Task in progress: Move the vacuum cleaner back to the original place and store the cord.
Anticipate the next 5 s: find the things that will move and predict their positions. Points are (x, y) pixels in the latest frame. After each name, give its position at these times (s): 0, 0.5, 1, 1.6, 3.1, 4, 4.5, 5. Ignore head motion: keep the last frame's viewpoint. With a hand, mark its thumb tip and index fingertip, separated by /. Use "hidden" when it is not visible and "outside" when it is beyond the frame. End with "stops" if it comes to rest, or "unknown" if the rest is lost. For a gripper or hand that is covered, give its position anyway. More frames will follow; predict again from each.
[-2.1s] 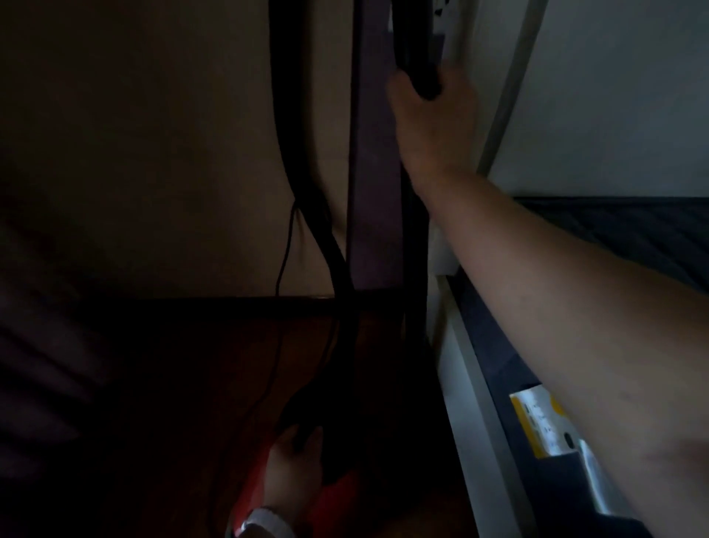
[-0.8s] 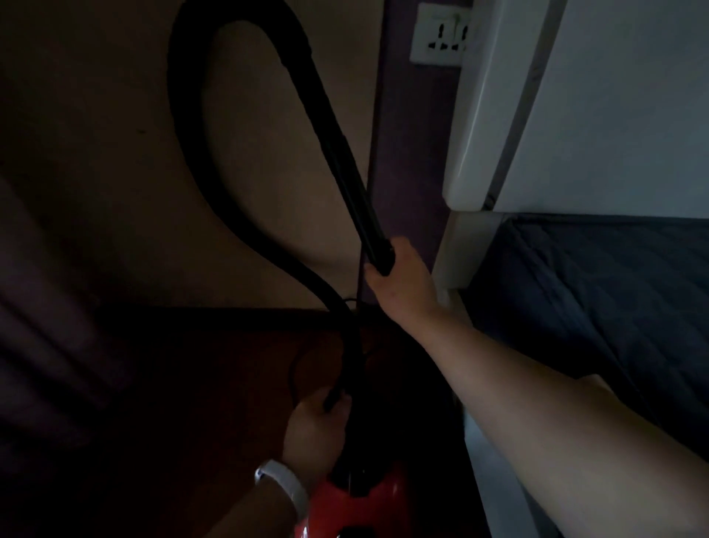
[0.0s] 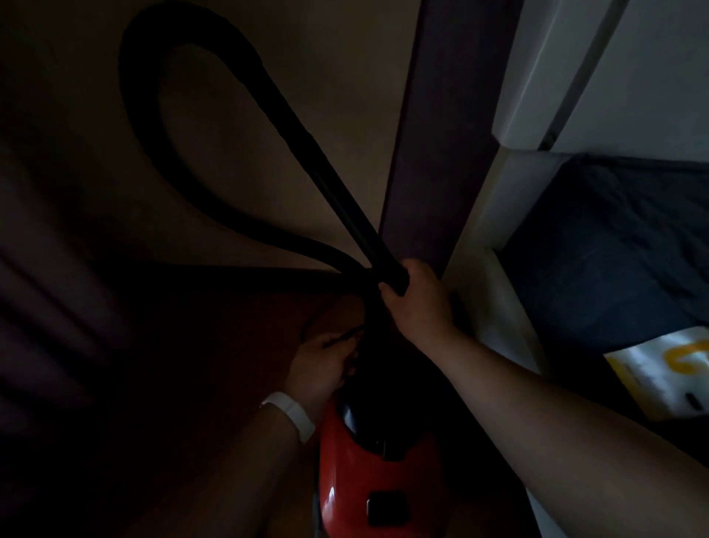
black vacuum hose and wand: (299, 144) (281, 178) (252, 204) (266, 224) stops
black power cord with plug: (316, 322) (314, 324) (323, 327) hidden outside outside outside outside
left hand: (357, 338)/(361, 343) (359, 337)/(360, 341) (354, 338)/(354, 335) (340, 299)/(356, 303) (228, 476)/(264, 441) outside/(320, 536) outside outside
right hand: (383, 282)/(396, 266) (386, 314)/(394, 294) (400, 318)/(391, 312) (414, 291)/(412, 292) (339, 382)/(327, 370) outside outside outside

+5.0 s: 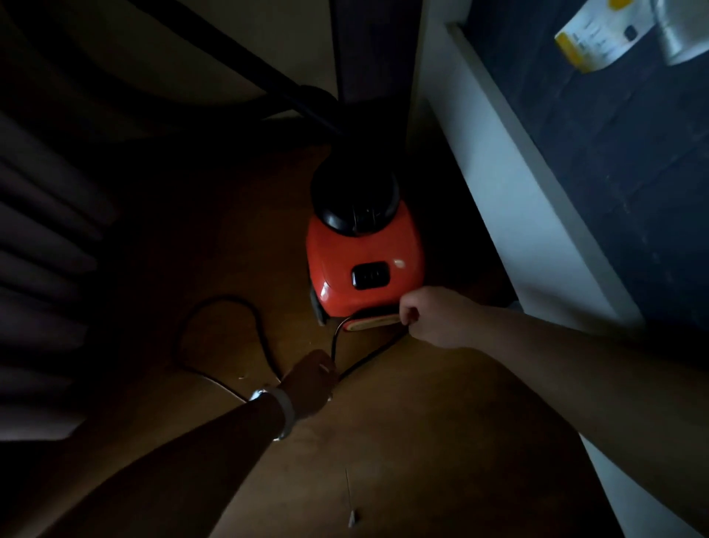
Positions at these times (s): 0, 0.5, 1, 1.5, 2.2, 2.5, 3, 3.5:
red canister vacuum cleaner: (363, 244) (363, 244) (361, 246) (329, 278) (276, 281) (273, 274) (281, 272) (273, 276)
black vacuum hose and wand: (222, 50) (222, 50) (222, 50) (219, 94) (126, 60) (126, 57) (134, 50) (124, 57)
black power cord with plug: (271, 361) (267, 355) (270, 366) (268, 396) (284, 397) (278, 404) (254, 440) (115, 445)
left hand: (331, 376)/(331, 377) (333, 341)/(336, 338) (342, 353)/(335, 369) (259, 348)/(270, 343) (246, 378)/(255, 384) (240, 365)/(251, 382) (221, 366)/(230, 365) (175, 304)/(173, 289)
right hand: (411, 324)/(402, 326) (383, 224)/(356, 197) (378, 203)/(373, 201) (328, 227)/(331, 217) (266, 239)/(276, 221) (265, 227)/(277, 213) (275, 211)/(286, 204) (275, 216)/(292, 206)

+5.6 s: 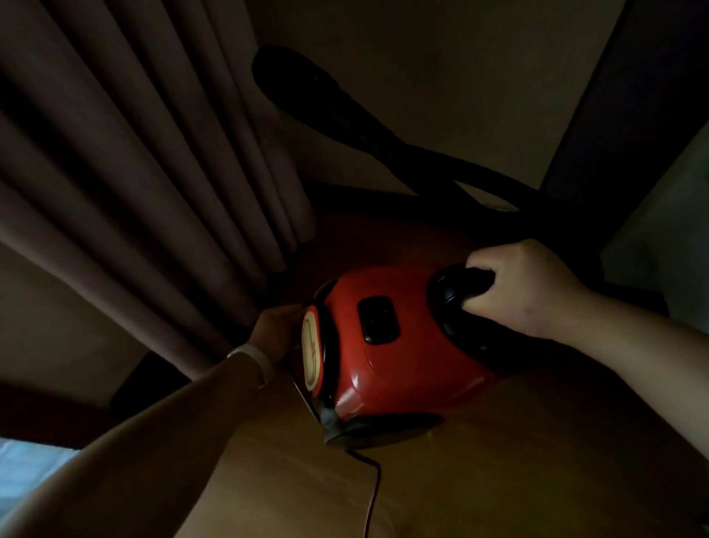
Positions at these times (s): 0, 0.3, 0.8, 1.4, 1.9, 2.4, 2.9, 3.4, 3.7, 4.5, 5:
red canister vacuum cleaner: (412, 344) (408, 332) (413, 347) (419, 332) (415, 334) (417, 331) (418, 321) (417, 325) (415, 326) (418, 316) (426, 318)
black vacuum hose and wand: (382, 144) (391, 139) (402, 145) (410, 139) (394, 143) (401, 150) (410, 149) (397, 144) (398, 149) (408, 142) (417, 144)
black power cord with plug: (360, 457) (363, 453) (353, 442) (333, 421) (248, 438) (263, 477) (321, 492) (238, 390) (338, 331) (325, 430) (363, 395)
left hand: (308, 313)/(314, 312) (313, 371)/(312, 373) unknown
right hand: (465, 294)/(483, 299) (463, 287)/(479, 292) (462, 294)/(474, 298) (459, 288)/(487, 300) (469, 289)/(484, 297) (475, 284)/(481, 289) (474, 278)/(479, 280) (462, 291)/(475, 297) (472, 288)/(483, 297) (470, 282)/(482, 287) (459, 283)/(470, 282)

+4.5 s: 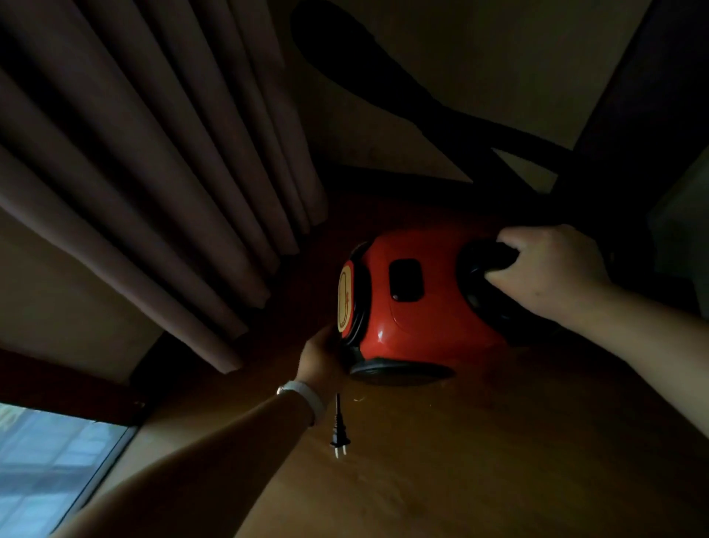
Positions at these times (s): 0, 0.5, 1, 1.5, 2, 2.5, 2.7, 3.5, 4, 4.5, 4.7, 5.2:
red canister vacuum cleaner: (434, 300) (442, 301) (466, 325) (472, 322) (471, 324) (470, 324) (468, 325) (456, 308) (460, 320) (464, 332) (466, 337) (473, 336)
black vacuum hose and wand: (432, 114) (440, 117) (448, 121) (465, 141) (465, 141) (465, 141) (465, 141) (458, 119) (446, 119) (435, 119) (431, 119) (433, 129)
black power cord with plug: (338, 410) (377, 377) (410, 363) (367, 350) (319, 358) (305, 352) (301, 343) (330, 338) (368, 318) (419, 291) (445, 277) (407, 282)
left hand: (348, 341)/(356, 334) (385, 367)/(385, 365) (429, 355)/(428, 354) (435, 409)/(432, 400) (411, 420)/(407, 409) (382, 418)/(397, 404) (368, 403)/(379, 392) (384, 398)/(385, 393) unknown
right hand: (490, 265)/(502, 270) (477, 266)/(489, 265) (490, 288)/(493, 285) (494, 286)/(494, 282) (496, 295)/(486, 269) (495, 294)/(487, 269) (488, 289)/(487, 271) (504, 257)/(503, 251) unknown

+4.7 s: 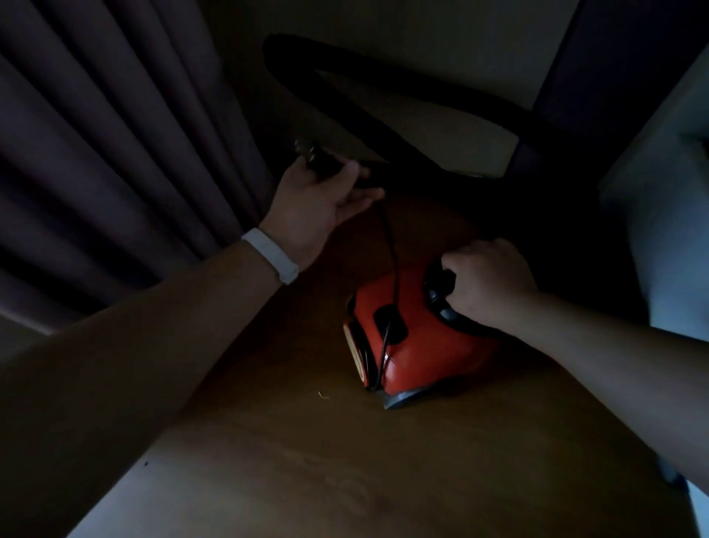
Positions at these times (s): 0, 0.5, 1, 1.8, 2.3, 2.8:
red canister vacuum cleaner: (423, 329) (430, 329) (422, 307) (401, 323) stops
black vacuum hose and wand: (371, 100) (374, 111) (378, 119) (353, 132) (359, 135) (359, 135)
black power cord with plug: (395, 272) (364, 275) (328, 344) (348, 372) (297, 341) (307, 341)
left hand: (350, 165)/(356, 161) (309, 281)/(303, 283) (320, 375)/(325, 356) (359, 398)/(356, 378) (360, 385)/(355, 376) (367, 403)/(373, 392)
right hand: (448, 283)/(444, 273) (473, 286)/(470, 282) (470, 268)/(476, 266) (425, 278)/(420, 271) (419, 284)/(419, 266) (414, 284)/(415, 265)

